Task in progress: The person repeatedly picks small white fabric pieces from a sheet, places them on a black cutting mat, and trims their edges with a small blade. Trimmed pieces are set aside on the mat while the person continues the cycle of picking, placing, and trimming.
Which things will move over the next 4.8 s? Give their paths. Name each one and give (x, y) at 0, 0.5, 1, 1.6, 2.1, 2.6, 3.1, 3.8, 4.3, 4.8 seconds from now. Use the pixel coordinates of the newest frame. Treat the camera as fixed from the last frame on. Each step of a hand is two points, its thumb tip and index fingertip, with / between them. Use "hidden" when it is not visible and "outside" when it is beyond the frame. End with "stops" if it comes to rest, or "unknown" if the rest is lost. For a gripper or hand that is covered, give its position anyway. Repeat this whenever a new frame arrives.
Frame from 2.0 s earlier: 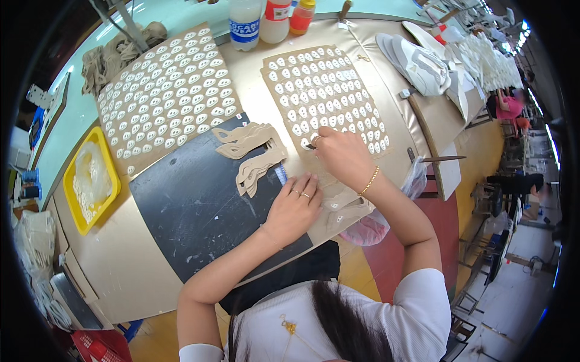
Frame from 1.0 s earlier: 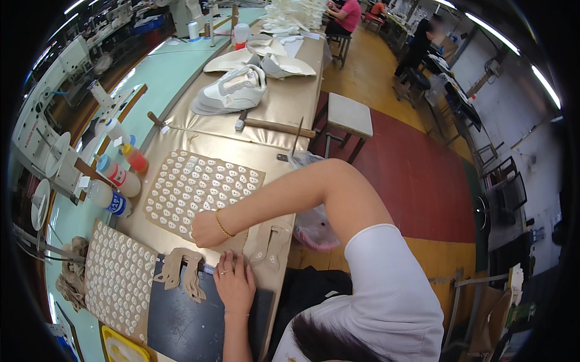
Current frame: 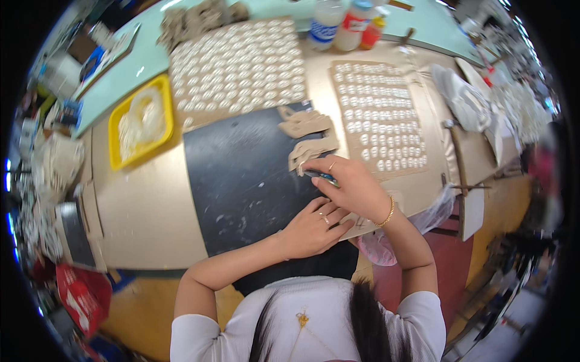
small thread snips with green grip: (322, 177) (266, 187) (302, 178) (318, 141) (272, 167) stops
small white two-hole piece: (301, 170) (252, 184) stops
wavy beige fabric strip: hidden hidden hidden (308, 155) (274, 179) (273, 181) (273, 183) (267, 182) stops
left hand: (334, 236)/(349, 220) (254, 208)/(253, 189) (255, 201)/(255, 185) (251, 209)/(248, 198) (257, 217)/(255, 203) (260, 219)/(258, 196) (259, 219)/(259, 195) (258, 214)/(257, 194) (259, 213)/(260, 192) (256, 208)/(261, 188)
right hand: (317, 180)/(307, 165) (266, 195)/(265, 179) (293, 184)/(294, 163) (316, 148)/(317, 137) (262, 183)/(272, 172) (263, 181)/(277, 171) (264, 181)/(275, 171) (265, 181)/(273, 170) (266, 180)/(274, 168) (265, 179)/(270, 166)

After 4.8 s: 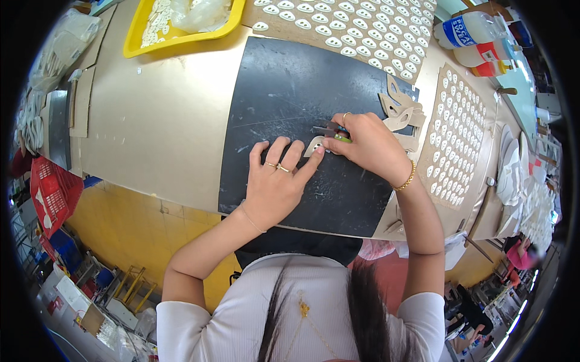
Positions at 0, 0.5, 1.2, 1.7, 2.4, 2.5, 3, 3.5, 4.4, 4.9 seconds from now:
small thread snips with green grip: (333, 132) (331, 129) (326, 127) (328, 133) (285, 107) (285, 105) (282, 100) (282, 99) hidden hidden
small white two-hole piece: (317, 147) (319, 146) (317, 148) (316, 144) (296, 135) (297, 134) (296, 131) (295, 129) hidden hidden
wavy beige fabric strip: (324, 144) (323, 143) (319, 144) (319, 143) (293, 130) (294, 129) (297, 125) (292, 125) (290, 120) (288, 115)
left hand: (298, 169)/(317, 150) (299, 165)/(312, 146) (300, 176)/(316, 154) (299, 174)/(316, 150) (285, 159)/(300, 140) (285, 158)/(300, 138) (282, 149)/(304, 132) (277, 148)/(293, 128) (278, 137)/(294, 120) (269, 131)/(285, 110)
right hand: (326, 143)/(334, 127) (321, 141)/(334, 131) (319, 140)/(334, 131) (321, 145)/(331, 129) (293, 129)/(299, 113) (293, 126)/(298, 112) (289, 122)/(296, 106) (291, 124)/(295, 104) (283, 121)/(289, 97) (283, 118)/(286, 94)

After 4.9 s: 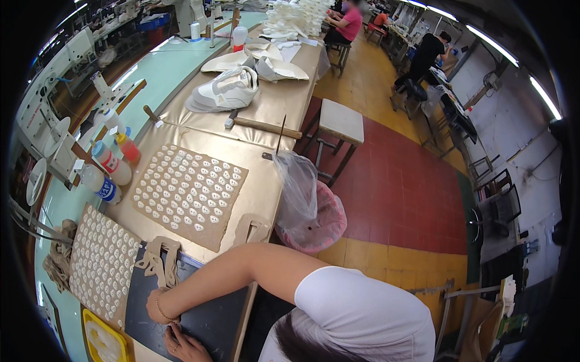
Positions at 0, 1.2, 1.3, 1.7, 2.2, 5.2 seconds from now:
small thread snips with green grip: hidden (141, 119) (140, 118) (151, 102) hidden hidden
wavy beige fabric strip: (174, 322) (179, 304) stops
small orange bottle with yellow cap: (129, 149) (129, 149) (129, 149) (137, 134) (293, 50) (413, 109)
left hand: (185, 334)/(170, 323) (196, 332)/(174, 322) stops
right hand: (182, 321)/(169, 314) (132, 137)/(139, 125) (131, 133)/(138, 121) (141, 113)/(148, 110) (303, 27)/(308, 28) (425, 93)/(427, 97)

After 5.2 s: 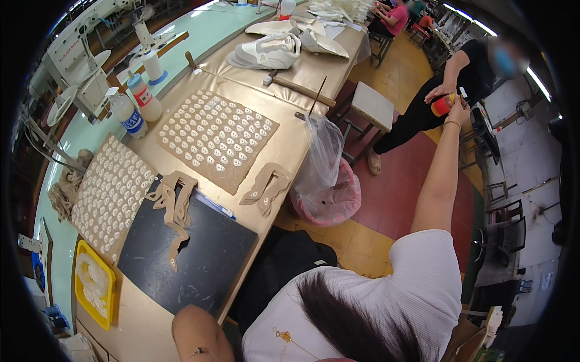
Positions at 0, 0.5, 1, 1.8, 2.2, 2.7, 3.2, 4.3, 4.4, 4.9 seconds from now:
right hand: (457, 94)/(459, 99) (450, 96)/(454, 98) (323, 43)/(317, 41) (127, 249)/(119, 243) (126, 243)/(122, 241) (123, 245)/(122, 242) (125, 240)/(123, 242) (131, 241)/(123, 241) (131, 241)/(123, 242) (124, 236)/(117, 235)

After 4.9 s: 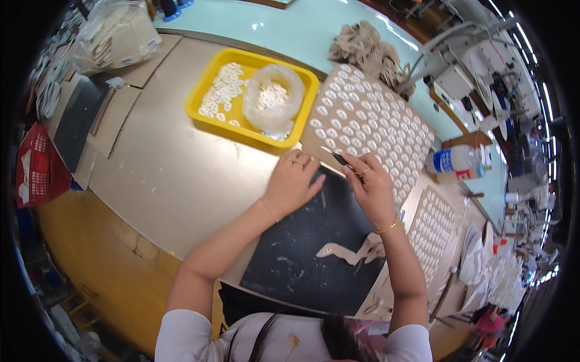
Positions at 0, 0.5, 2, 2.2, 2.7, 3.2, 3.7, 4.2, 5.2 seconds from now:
small thread snips with green grip: (340, 159) (332, 227) (362, 236) (352, 240) (337, 249) (350, 236) (344, 212) (339, 210) (339, 210)
small white two-hole piece: (326, 149) (332, 215) (330, 216) (329, 217) (329, 217) (335, 219) stops
wavy beige fabric strip: hidden hidden (341, 241) (338, 242) (329, 242) (344, 237) (338, 224) (335, 224) (333, 223)
left hand: (320, 179)/(316, 162) (321, 219)/(326, 210) (314, 231)/(322, 219) (313, 225)/(318, 210) (317, 223)/(327, 213) (313, 220)/(324, 203) (305, 237)/(317, 225) (305, 239)/(319, 223) (304, 239)/(324, 222)
right hand: (345, 169)/(343, 155) (337, 238)/(338, 227) (355, 239)/(358, 230) (345, 241)/(351, 229) (341, 254)/(340, 246) (343, 242)/(342, 232) (337, 220)/(335, 215) stops

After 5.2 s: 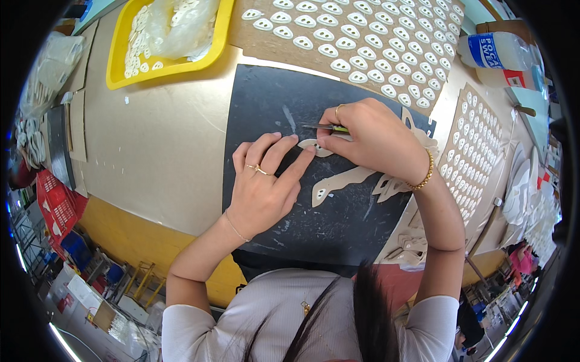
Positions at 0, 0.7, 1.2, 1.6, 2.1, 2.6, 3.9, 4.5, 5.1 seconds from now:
small thread snips with green grip: (331, 129) (330, 131) (333, 131) (342, 129) (341, 132) (353, 187) (354, 179) (352, 227) (346, 279)
wavy beige fabric strip: (348, 177) (348, 177) (348, 177) (348, 177) (348, 177) (348, 177) (348, 177) (348, 177) (311, 285)
wavy beige fabric strip: (324, 149) (323, 149) (324, 149) (328, 147) (330, 147) (347, 134) (351, 129) (354, 122) (317, 274)
left hand: (289, 176)/(308, 151) (286, 175)/(314, 151) (297, 176)/(309, 151) (295, 177)/(312, 153) (298, 177)/(319, 155) (303, 178)/(315, 154) (306, 175)/(314, 165) (286, 157)/(302, 128) (282, 141)/(293, 114)
right hand: (324, 138)/(326, 132) (326, 140)/(328, 132) (327, 140)/(331, 130) (335, 141)/(337, 129) (335, 142)/(340, 129) (354, 168)/(351, 157) (345, 171)/(342, 166) (372, 140)/(384, 131) (323, 282)/(336, 271)

